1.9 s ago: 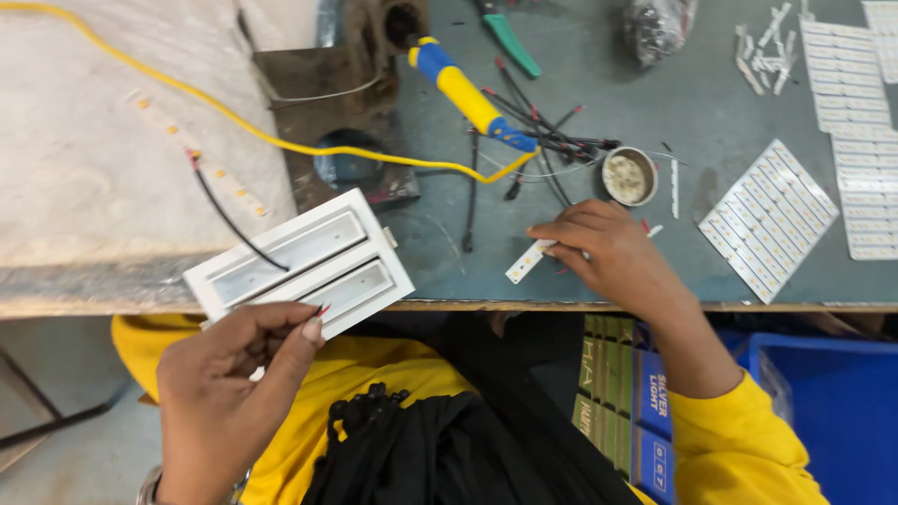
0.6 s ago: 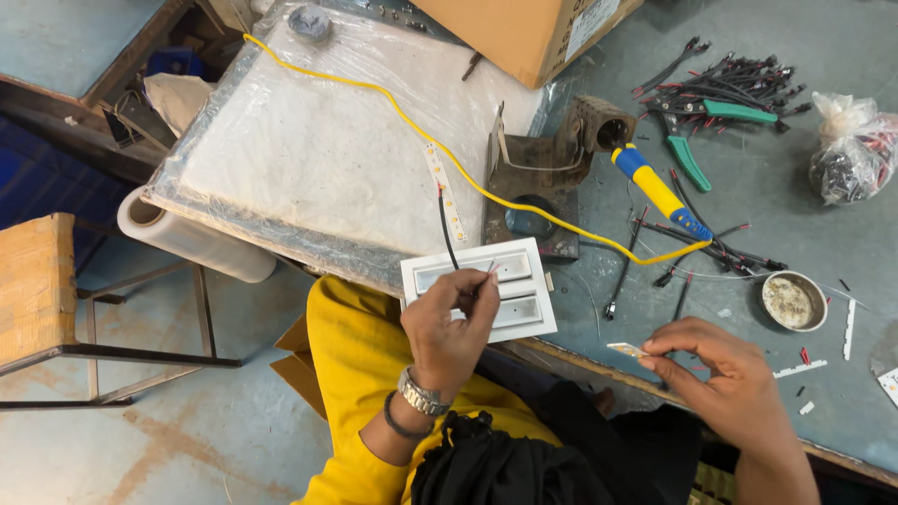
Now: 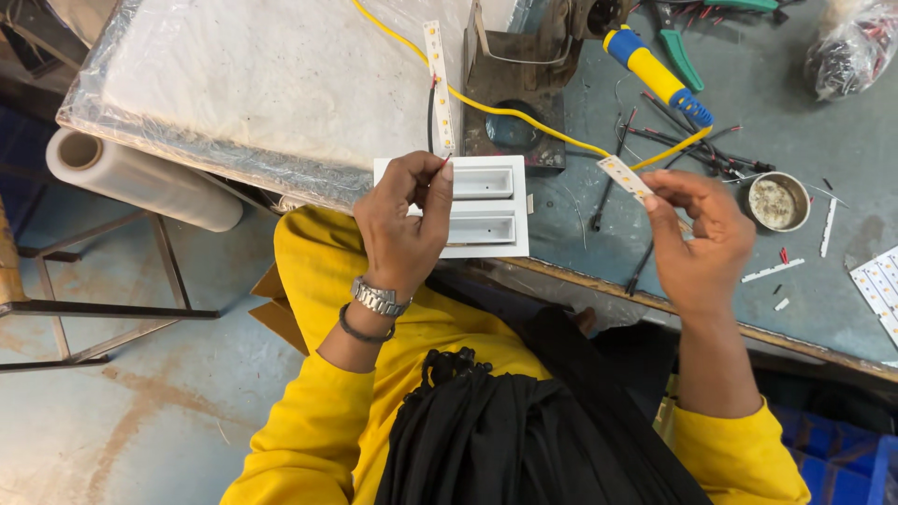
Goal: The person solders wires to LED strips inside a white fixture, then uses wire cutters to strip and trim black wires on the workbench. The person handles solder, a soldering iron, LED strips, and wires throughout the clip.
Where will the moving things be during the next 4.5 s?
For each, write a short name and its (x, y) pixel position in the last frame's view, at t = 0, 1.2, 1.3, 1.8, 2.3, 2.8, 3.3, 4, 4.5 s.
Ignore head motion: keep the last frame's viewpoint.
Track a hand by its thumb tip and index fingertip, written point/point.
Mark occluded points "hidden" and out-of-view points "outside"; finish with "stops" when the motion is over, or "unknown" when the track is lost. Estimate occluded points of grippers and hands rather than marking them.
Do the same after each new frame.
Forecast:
white LED strip: (631, 184) (506, 202) (519, 195) (539, 214) (489, 217) (494, 210) (507, 213) (515, 205) (516, 205)
black wire with red lead: (445, 163) (438, 198) (445, 194) (453, 202) (441, 232) (465, 219) (481, 210) (491, 211) (495, 210)
left hand: (448, 167)/(437, 165) (427, 201)/(428, 193) (434, 199)/(438, 189) (445, 210)/(441, 206) (438, 238)/(431, 231) (457, 230)/(456, 215) (472, 228)/(473, 210) (483, 222)/(479, 213) (486, 219)/(481, 212)
right hand: (649, 197)/(658, 176) (527, 204)/(523, 188) (541, 200)/(538, 184) (557, 214)/(554, 197) (509, 219)/(504, 202) (507, 223)/(512, 200) (523, 229)/(527, 209) (528, 223)/(531, 192) (530, 219)/(532, 186)

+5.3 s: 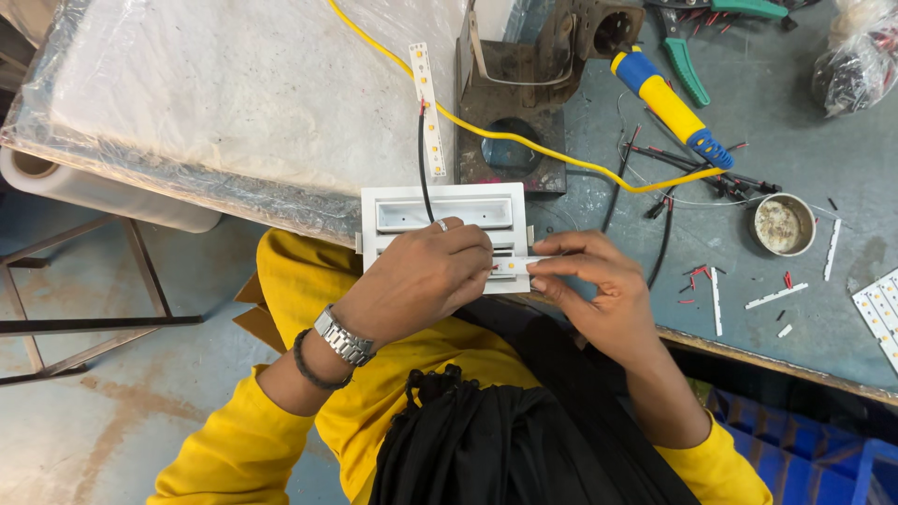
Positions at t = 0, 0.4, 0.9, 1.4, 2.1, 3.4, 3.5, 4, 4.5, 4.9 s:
white LED strip: (511, 267) (531, 258) (487, 257) (491, 252) (499, 250) (495, 242) (494, 241) (496, 240) (493, 246) (500, 242)
yellow and blue soldering iron: (655, 93) (655, 93) (655, 93) (655, 93) (655, 93) (695, 102) (714, 118) (788, 190) (771, 205) (786, 334)
left hand: (486, 281)/(482, 271) (446, 275)/(448, 264) (465, 297)/(465, 283) (468, 286)/(466, 272) (469, 291)/(466, 276) (454, 295)/(460, 272) (452, 294)/(458, 271) (449, 295)/(455, 279) (460, 299)/(462, 284) (459, 297)/(459, 283)
right hand: (539, 287)/(537, 266) (577, 254)/(577, 239) (518, 257)/(510, 239) (517, 255)/(513, 235) (601, 209)/(632, 149) (655, 73)/(667, 63) (673, 90)/(688, 74) (840, 190)/(790, 175) (811, 204)/(773, 189) (729, 332)/(722, 287)

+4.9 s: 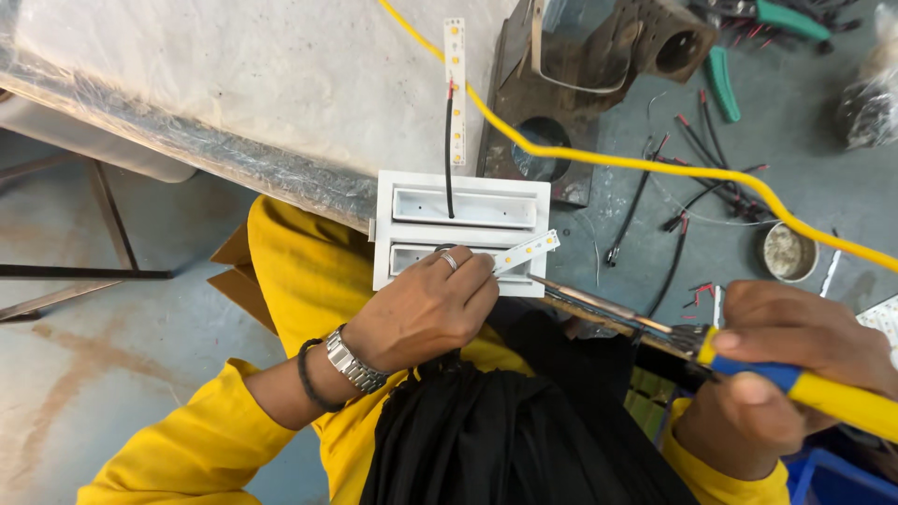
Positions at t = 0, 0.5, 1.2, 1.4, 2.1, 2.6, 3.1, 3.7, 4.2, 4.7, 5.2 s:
white LED strip: (519, 254) (522, 254) (522, 253) (523, 253) (517, 258) (516, 258) (516, 258) (521, 257) (523, 256) (530, 265) (523, 281)
yellow and blue soldering iron: (797, 384) (718, 352) (696, 361) (705, 355) (808, 365) (783, 350) (782, 351) (829, 374) (752, 345) (778, 344) (780, 383)
left hand: (472, 305)/(472, 291) (471, 307)/(472, 291) (472, 305)/(475, 289) (472, 305)/(477, 287) (476, 306)/(481, 286) (478, 306)/(478, 288) (477, 306)/(477, 288) (469, 312)/(477, 289) (491, 290)/(487, 278) (498, 292)/(492, 286) (490, 299)/(484, 296)
right hand: (749, 380)/(747, 334) (662, 342)/(653, 306) (639, 350)/(626, 319) (651, 346)/(638, 314) (757, 359)/(754, 327) (728, 342)/(724, 313) (729, 343)/(723, 315) (777, 375)/(773, 333) (693, 332)/(690, 300) (725, 328)/(718, 297) (733, 368)/(722, 337)

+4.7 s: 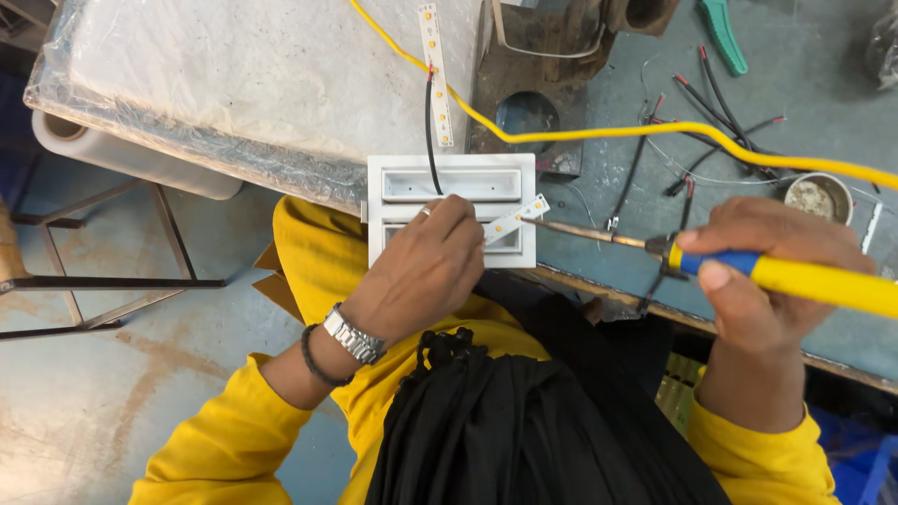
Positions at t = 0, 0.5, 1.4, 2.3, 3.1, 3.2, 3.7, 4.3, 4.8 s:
white LED strip: (509, 222) (507, 240) (497, 221) (501, 214) stops
yellow and blue soldering iron: (763, 272) (768, 308) (702, 305) (655, 300) (661, 306) (653, 303) (643, 300) (674, 306) (640, 303)
right hand: (708, 263)/(702, 233) (720, 304)/(710, 276) (656, 295)/(649, 271) (611, 285)/(607, 274) (619, 293)/(619, 287) (613, 291)/(604, 276) (604, 293)/(595, 275) (630, 290)/(624, 274) (602, 294)/(594, 276)

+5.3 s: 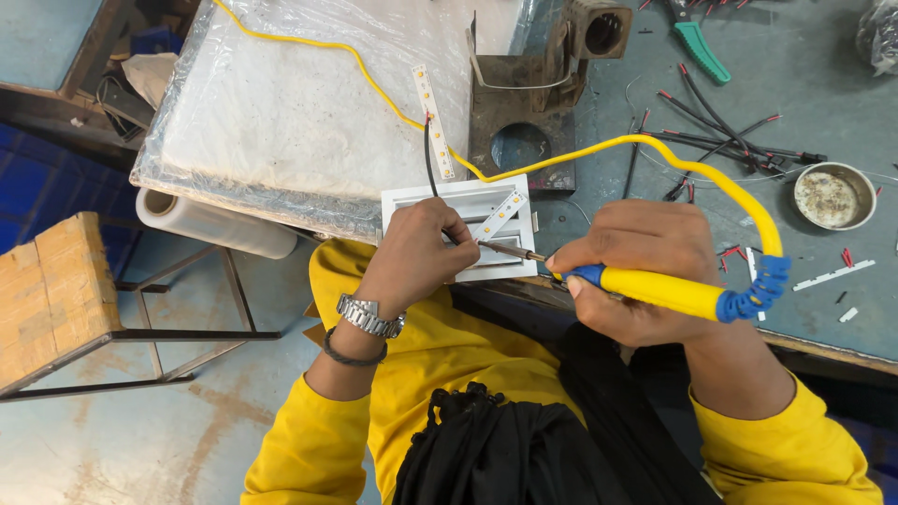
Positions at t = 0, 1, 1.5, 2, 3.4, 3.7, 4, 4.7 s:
white LED strip: (498, 217) (496, 224) (497, 224) (461, 217) (493, 243) (497, 245) (495, 244) (497, 236)
yellow and blue soldering iron: (613, 279) (739, 224) (605, 211) (535, 226) (558, 228) (559, 230) (554, 229) (557, 215)
left hand: (471, 245)/(461, 248) (471, 247)/(460, 249) (475, 243)/(465, 245) (452, 222)/(455, 222) (471, 252)/(464, 242) stops
right hand: (579, 277)/(568, 262) (680, 227)/(694, 181) (566, 222)/(572, 178) (473, 259)/(503, 198) (513, 251)/(524, 214) (514, 251)/(523, 214) (511, 249)/(518, 211) (514, 243)/(521, 197)

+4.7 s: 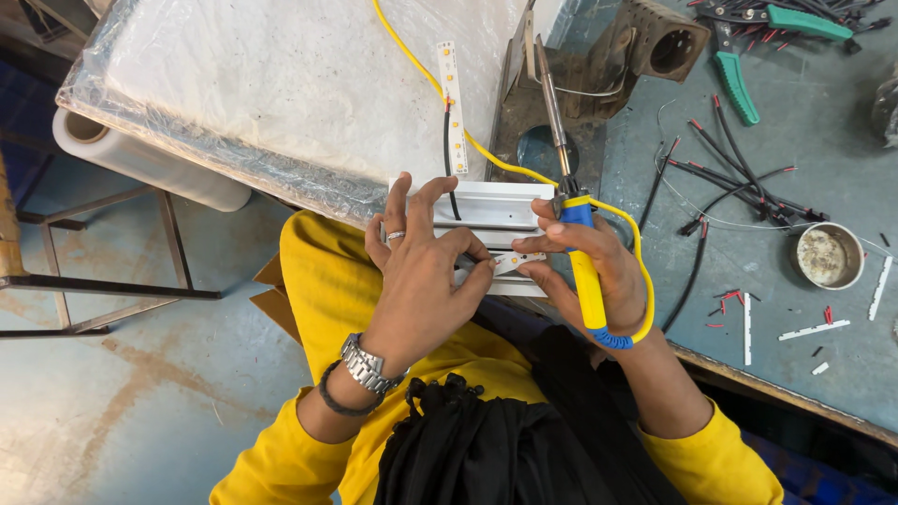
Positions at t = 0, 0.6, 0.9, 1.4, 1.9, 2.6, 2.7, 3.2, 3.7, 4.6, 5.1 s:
yellow and blue soldering iron: (582, 252) (580, 254) (577, 258) (733, 285) (788, 333) (717, 338) (714, 338) (687, 364) (791, 342) (814, 344) (836, 351)
right hand: (526, 270)/(551, 229) (524, 270)/(552, 233) (525, 268)/(551, 234) (710, 296)/(738, 235) (805, 341)/(781, 308) (672, 328)/(668, 297) (668, 331)/(663, 300) (647, 356)/(633, 330) (743, 337)/(726, 298) (771, 338)/(760, 311) (800, 353)/(789, 317)

